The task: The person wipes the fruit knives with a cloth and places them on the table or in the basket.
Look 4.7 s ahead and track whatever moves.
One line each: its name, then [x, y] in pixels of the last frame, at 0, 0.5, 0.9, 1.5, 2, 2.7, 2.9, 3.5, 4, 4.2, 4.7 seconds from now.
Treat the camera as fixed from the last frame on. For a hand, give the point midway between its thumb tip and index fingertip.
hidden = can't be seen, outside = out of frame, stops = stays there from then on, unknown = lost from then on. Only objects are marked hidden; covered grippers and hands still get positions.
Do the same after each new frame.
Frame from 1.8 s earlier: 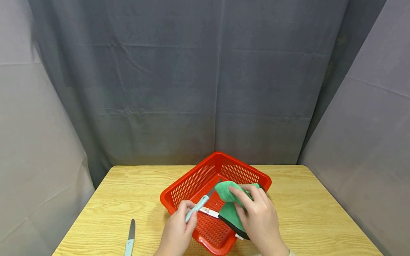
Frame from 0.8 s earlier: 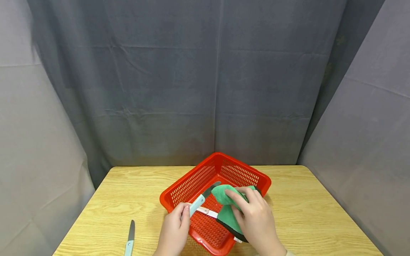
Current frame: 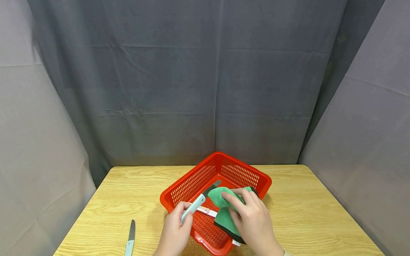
green cloth with black trim: [229, 210] [228, 211] [228, 211] [232, 207] [238, 201] [228, 211] [227, 211] [230, 208] [233, 205] stops
right hand: [231, 199] [230, 199] [229, 200] [235, 196] [242, 189] [231, 199] [230, 199] [233, 196] [237, 192] [240, 191] [240, 191]

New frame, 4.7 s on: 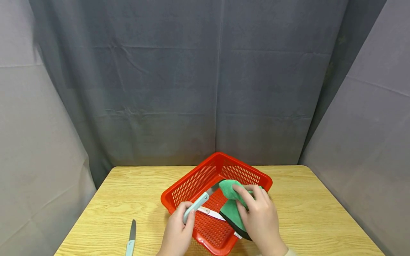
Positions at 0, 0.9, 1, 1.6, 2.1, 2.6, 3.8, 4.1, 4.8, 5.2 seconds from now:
green cloth with black trim: [236, 203] [228, 210] [228, 210] [233, 205] [238, 202] [235, 204] [232, 206] [237, 203] [241, 200] [242, 202]
right hand: [240, 191] [230, 198] [230, 198] [236, 193] [243, 190] [238, 192] [236, 194] [241, 192] [246, 189] [248, 191]

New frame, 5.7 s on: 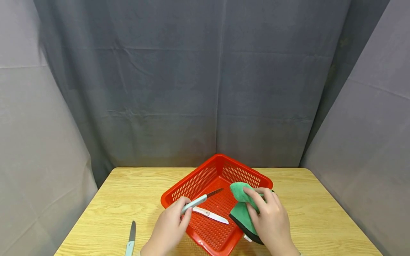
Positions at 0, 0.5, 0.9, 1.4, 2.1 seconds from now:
light blue fruit knife: [203, 198] [207, 200] [209, 204] [212, 209] [205, 219]
left hand: [198, 206] [203, 201] [206, 203] [209, 207] [207, 197]

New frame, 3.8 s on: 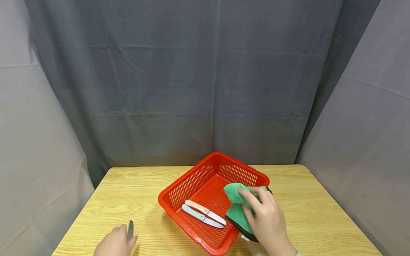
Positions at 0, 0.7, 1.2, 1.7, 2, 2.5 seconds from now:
light blue fruit knife: [130, 235] hidden hidden [131, 229] [142, 212] [168, 201]

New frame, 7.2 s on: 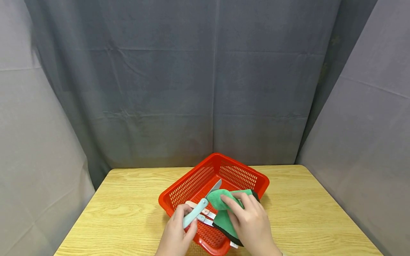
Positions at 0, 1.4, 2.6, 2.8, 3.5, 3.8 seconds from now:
green cloth with black trim: [227, 211] [234, 204] [228, 210] [231, 208] [239, 201] [239, 200]
right hand: [230, 201] [240, 193] [232, 199] [235, 196] [244, 190] [245, 189]

